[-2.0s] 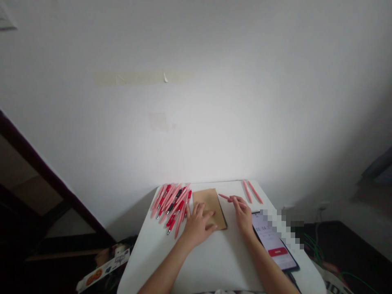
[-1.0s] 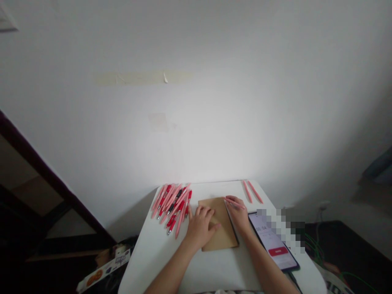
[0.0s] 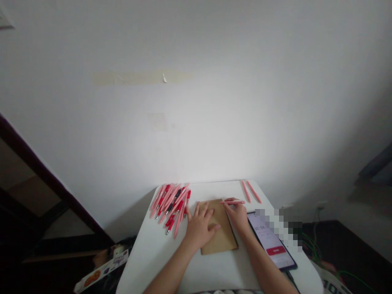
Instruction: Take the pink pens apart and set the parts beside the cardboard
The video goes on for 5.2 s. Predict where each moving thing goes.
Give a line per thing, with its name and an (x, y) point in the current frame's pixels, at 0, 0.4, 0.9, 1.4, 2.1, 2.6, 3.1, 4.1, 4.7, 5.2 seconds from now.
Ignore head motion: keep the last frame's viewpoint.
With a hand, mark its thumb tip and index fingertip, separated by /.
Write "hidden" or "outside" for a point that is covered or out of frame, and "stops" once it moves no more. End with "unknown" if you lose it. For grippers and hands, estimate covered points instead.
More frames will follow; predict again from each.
brown cardboard notebook: (218, 226) (218, 226) (218, 226) (218, 226) (218, 226) (218, 226) (218, 226) (218, 226) (215, 223) (212, 208)
pink pen: (233, 202) (231, 203) (232, 203) (233, 203) (234, 202) (241, 202) (238, 203) (241, 204) (235, 197) (239, 195)
right hand: (224, 202)/(223, 203) (223, 203)/(223, 205) (223, 203)/(223, 206) (224, 202)/(224, 205) (226, 202)/(226, 205) (233, 198)/(230, 199) (234, 200)/(235, 194) (251, 197)/(241, 206) (234, 197)/(232, 192) (239, 197)/(239, 191)

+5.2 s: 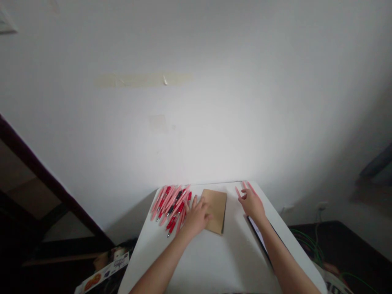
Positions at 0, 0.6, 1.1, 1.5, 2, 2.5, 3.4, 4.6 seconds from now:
brown cardboard notebook: (213, 210) (217, 195) (218, 192) stops
pink pen with red clip: hidden hidden hidden hidden hidden (188, 202) (188, 201) (208, 207)
left hand: (210, 216)/(211, 205) (218, 205)/(216, 197) (217, 200)/(219, 193) (215, 198)/(215, 191) (205, 203)/(204, 196) (201, 212)/(202, 206) (188, 209)/(186, 204) (200, 209)/(201, 209)
right hand: (240, 198)/(240, 192) (244, 190)/(241, 192) (245, 191)/(242, 192) (244, 189)/(242, 188) (229, 198)/(226, 195) (221, 213)/(215, 212) (221, 213)/(216, 212) (221, 209)/(218, 199)

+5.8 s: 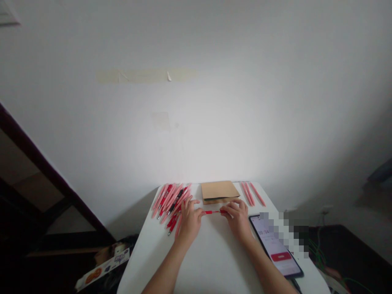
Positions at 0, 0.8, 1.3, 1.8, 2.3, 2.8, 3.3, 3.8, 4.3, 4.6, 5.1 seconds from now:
left hand: (201, 211)/(204, 214) (200, 209)/(202, 211) (202, 210)/(204, 211) (204, 212)/(204, 207) (203, 209)/(203, 208) (204, 211)/(204, 211) (203, 210)/(204, 210) (204, 210)/(204, 205) (203, 210)/(204, 209) stops

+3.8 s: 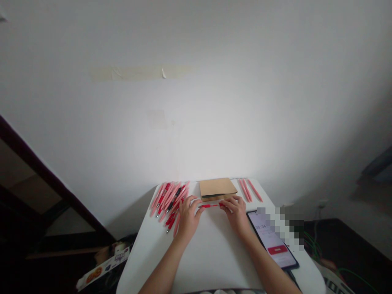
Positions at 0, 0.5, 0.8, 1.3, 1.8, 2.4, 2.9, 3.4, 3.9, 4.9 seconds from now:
pink pen with red clip: (213, 206) (213, 206) (213, 206) (212, 206) (213, 206) (218, 203) (225, 201) stops
left hand: (202, 207)/(202, 203) (201, 207)/(202, 206) (200, 206)/(201, 208) (202, 208)/(202, 207) (199, 205)/(200, 207) (196, 204)/(197, 205) (193, 204)/(194, 205) (194, 209)/(195, 208) (193, 210)/(194, 209) (192, 207)/(188, 205)
right hand: (221, 205)/(218, 203) (221, 205)/(218, 203) (221, 205)/(218, 203) (221, 205)/(218, 203) (221, 205)/(219, 203) (225, 202)/(222, 201) stops

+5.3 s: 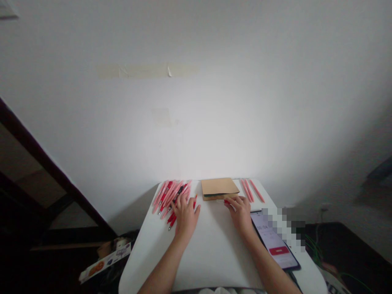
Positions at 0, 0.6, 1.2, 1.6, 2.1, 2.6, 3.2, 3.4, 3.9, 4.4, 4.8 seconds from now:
thin red pen refill: hidden hidden hidden (213, 212) (211, 212) (206, 209) stops
left hand: (197, 205)/(195, 201) (208, 214)/(209, 212) (208, 214)/(210, 213) (208, 214)/(210, 213) (208, 214)/(210, 213) (202, 210)/(204, 210) stops
right hand: (227, 202)/(224, 200) (221, 208)/(215, 207) (221, 209)/(219, 207) (221, 207)/(221, 203) (222, 209)/(220, 207) (223, 208)/(221, 206) (225, 206)/(226, 206) (224, 206)/(225, 207) (225, 205)/(225, 205) stops

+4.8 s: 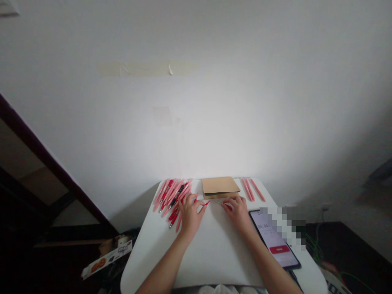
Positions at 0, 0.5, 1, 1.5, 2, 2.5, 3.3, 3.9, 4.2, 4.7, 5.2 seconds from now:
left hand: (203, 206)/(204, 206) (208, 208)/(210, 207) (206, 207)/(207, 207) (203, 208)/(203, 208) (203, 208)/(203, 209) (204, 208)/(204, 208) (211, 212)/(212, 210) (208, 209)/(209, 210) stops
right hand: (225, 204)/(223, 203) (221, 207)/(217, 204) (224, 203)/(222, 203) (225, 204)/(223, 202) (225, 204)/(223, 203) (224, 205)/(223, 203) (218, 210)/(216, 210) (221, 206)/(219, 204) stops

